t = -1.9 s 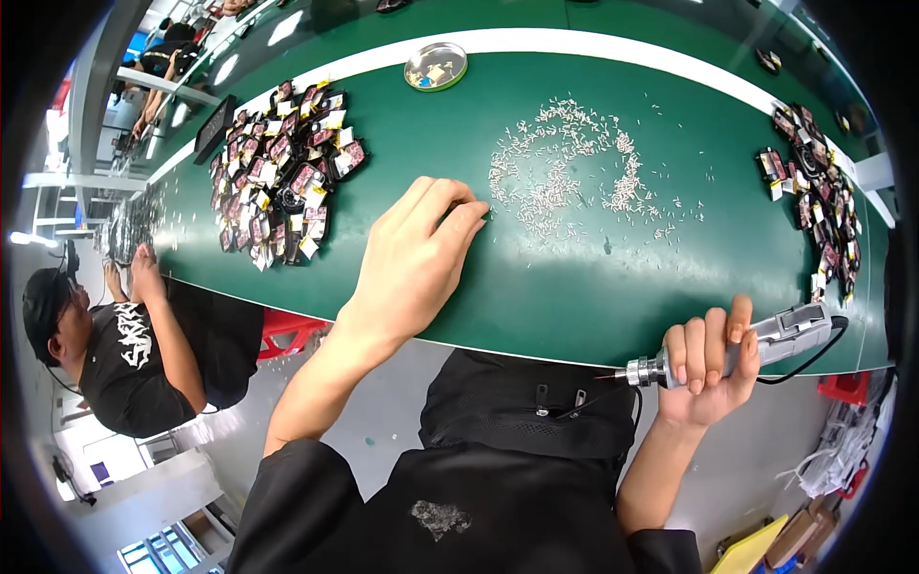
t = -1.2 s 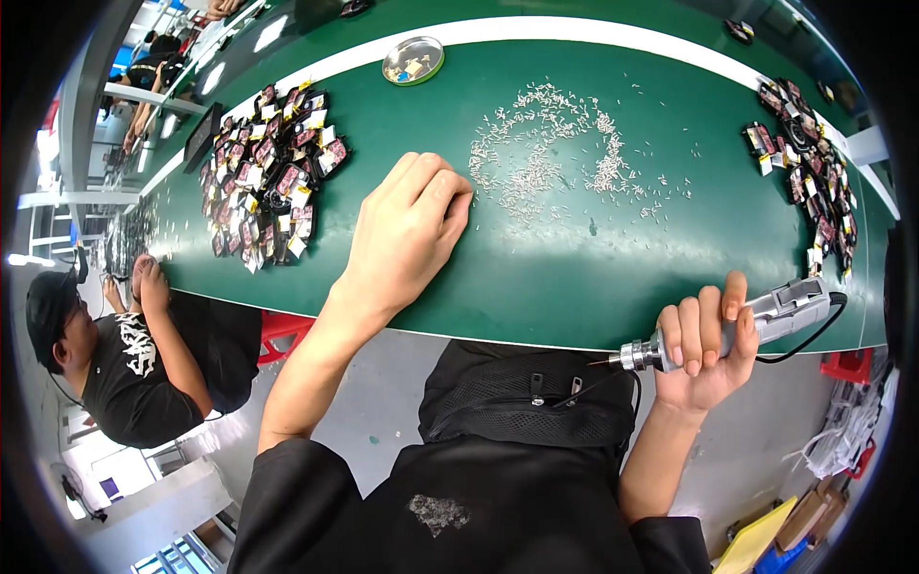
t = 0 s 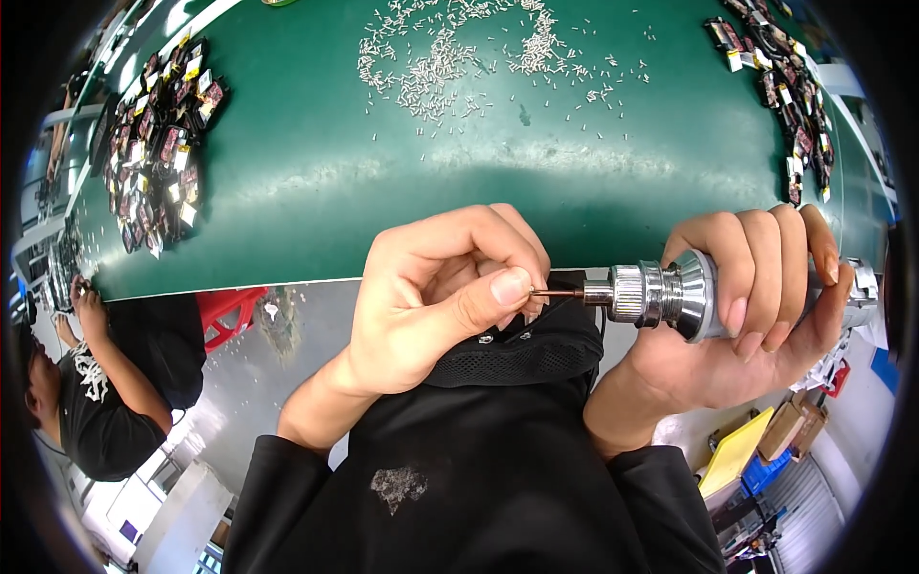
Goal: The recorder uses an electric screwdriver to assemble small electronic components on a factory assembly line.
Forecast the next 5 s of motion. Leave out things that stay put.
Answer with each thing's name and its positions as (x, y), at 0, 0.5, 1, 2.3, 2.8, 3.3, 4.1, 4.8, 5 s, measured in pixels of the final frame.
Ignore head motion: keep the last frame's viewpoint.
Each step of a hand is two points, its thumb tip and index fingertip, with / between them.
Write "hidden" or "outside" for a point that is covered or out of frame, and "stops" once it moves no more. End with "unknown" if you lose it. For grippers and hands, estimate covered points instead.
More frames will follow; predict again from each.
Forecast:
silver electric screwdriver: (732, 294) (732, 285) (731, 276) (735, 295) (736, 239) (706, 228) (704, 261) (644, 287) (656, 283)
black circuit module with battery: hidden hidden hidden hidden hidden (173, 15) (539, 204) (563, 221) (563, 232)
left hand: (525, 279)/(530, 287) (538, 283)/(536, 285) (548, 275)/(533, 279) (553, 277)/(536, 278) (375, 157)/(377, 125) (176, 22)/(156, 33) (482, 237)/(558, 192) (514, 242)/(541, 200) (519, 263)/(540, 213)
right hand: (852, 276)/(830, 277) (848, 263)/(825, 265) (836, 254)/(814, 251) (863, 302)/(836, 269) (829, 224)/(797, 197) (731, 200)/(707, 204) (736, 239)/(709, 245) (582, 276)/(574, 276) (613, 286)/(598, 288)

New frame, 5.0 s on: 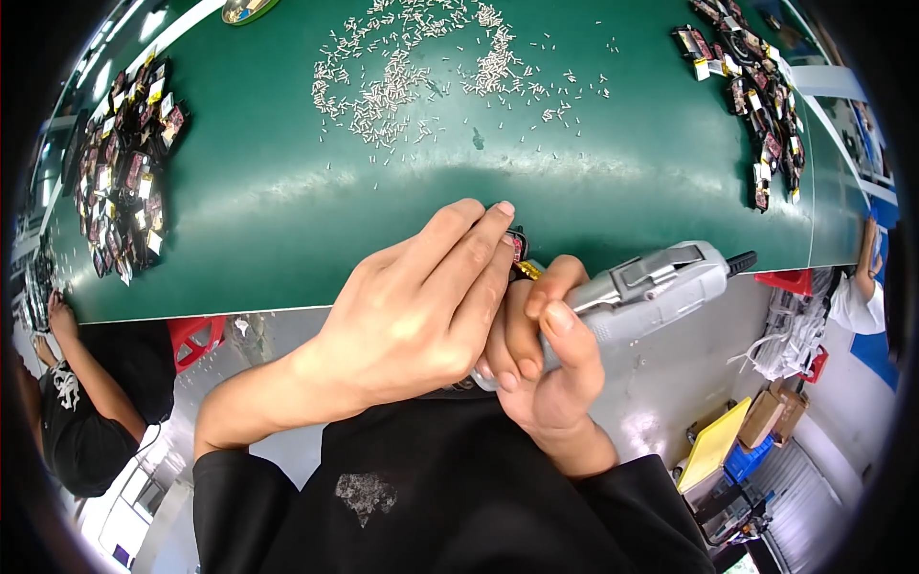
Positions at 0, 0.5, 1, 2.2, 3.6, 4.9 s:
silver electric screwdriver: (610, 304) (709, 252) (686, 242) (659, 250) (693, 263) (698, 253)
left hand: (473, 284)/(492, 235) (463, 293)/(495, 237) (470, 288)/(499, 235) (356, 180)/(340, 143) (396, 216)/(379, 215) (499, 281)/(491, 275)
right hand: (565, 309)/(551, 310) (836, 240)/(776, 222) (787, 196)/(711, 212) (715, 238)/(684, 219) (736, 238)/(714, 221) (738, 210)/(725, 205)

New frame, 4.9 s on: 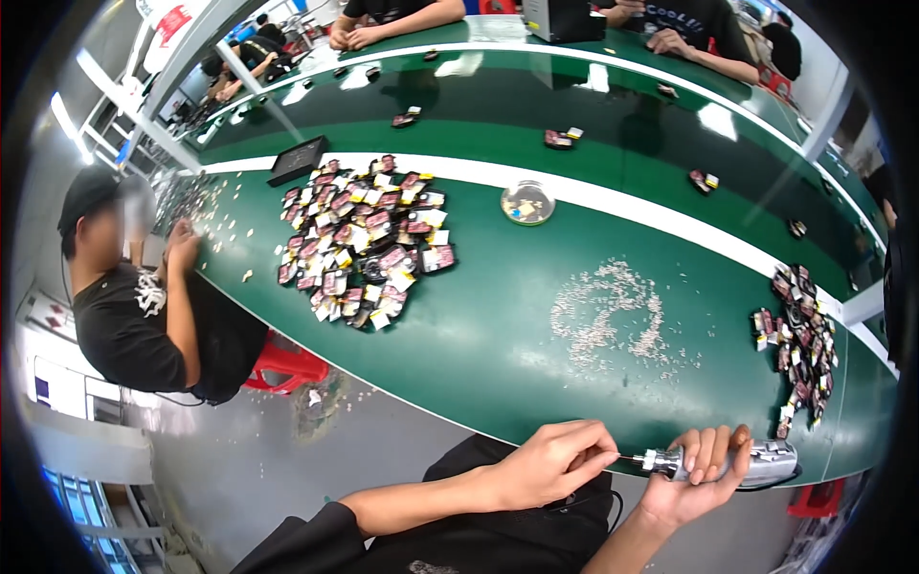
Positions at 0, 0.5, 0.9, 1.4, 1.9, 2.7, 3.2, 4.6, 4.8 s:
silver electric screwdriver: (722, 464) (740, 457) (728, 477) (700, 476) (675, 490) (697, 488) (721, 461) (729, 453) (715, 448)
black circuit module with battery: (406, 118) (406, 118) (401, 119) (636, 406) (646, 416) (640, 446) (634, 459) hidden hidden
left hand: (611, 460)/(608, 456) (548, 235)/(547, 203) (412, 123)/(394, 114) (590, 423)/(640, 387) (605, 413)/(629, 398) (596, 462)/(623, 442) (583, 476)/(617, 447) (362, 208)/(361, 185) (450, 249)/(457, 227)
right hand: (752, 439)/(744, 436) (765, 438)/(759, 434) (747, 459)/(740, 455) (724, 458)/(712, 462) (687, 475)/(675, 478) (712, 482)/(704, 479) (769, 447)/(748, 440) (747, 440)/(734, 441) (737, 433)/(722, 439)

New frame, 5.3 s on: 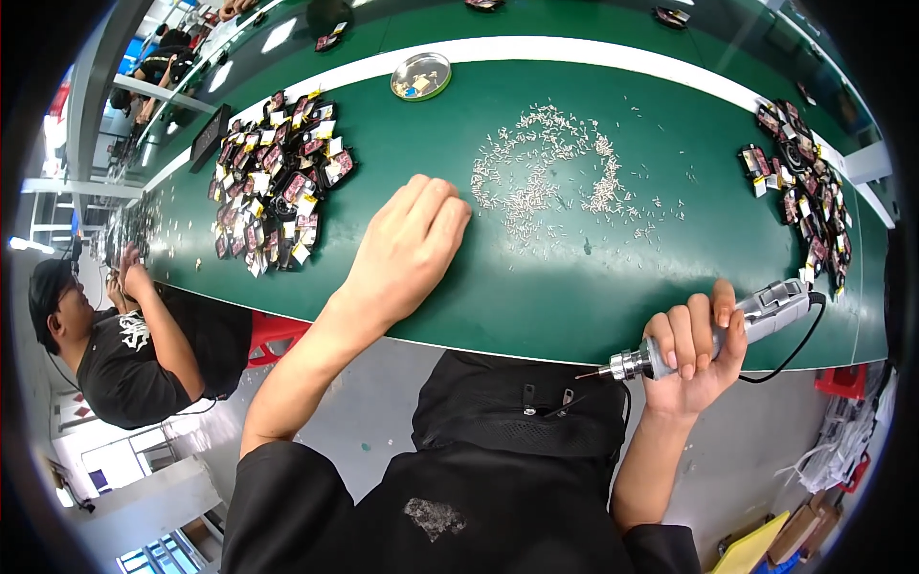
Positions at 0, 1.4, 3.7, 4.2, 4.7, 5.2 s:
silver electric screwdriver: (714, 334) (710, 367) (658, 381) (705, 396) (718, 317) (695, 302)
left hand: (456, 218)/(455, 215) (581, 356)/(566, 365) (568, 336)/(597, 304) (567, 349)/(596, 314) (560, 347)/(591, 311) (560, 343)/(594, 306)
right hand: (743, 309)/(725, 318) (789, 342)/(766, 346) (612, 370)/(606, 372) (720, 406)/(701, 400) (801, 289)/(756, 292) (750, 286)/(710, 292)

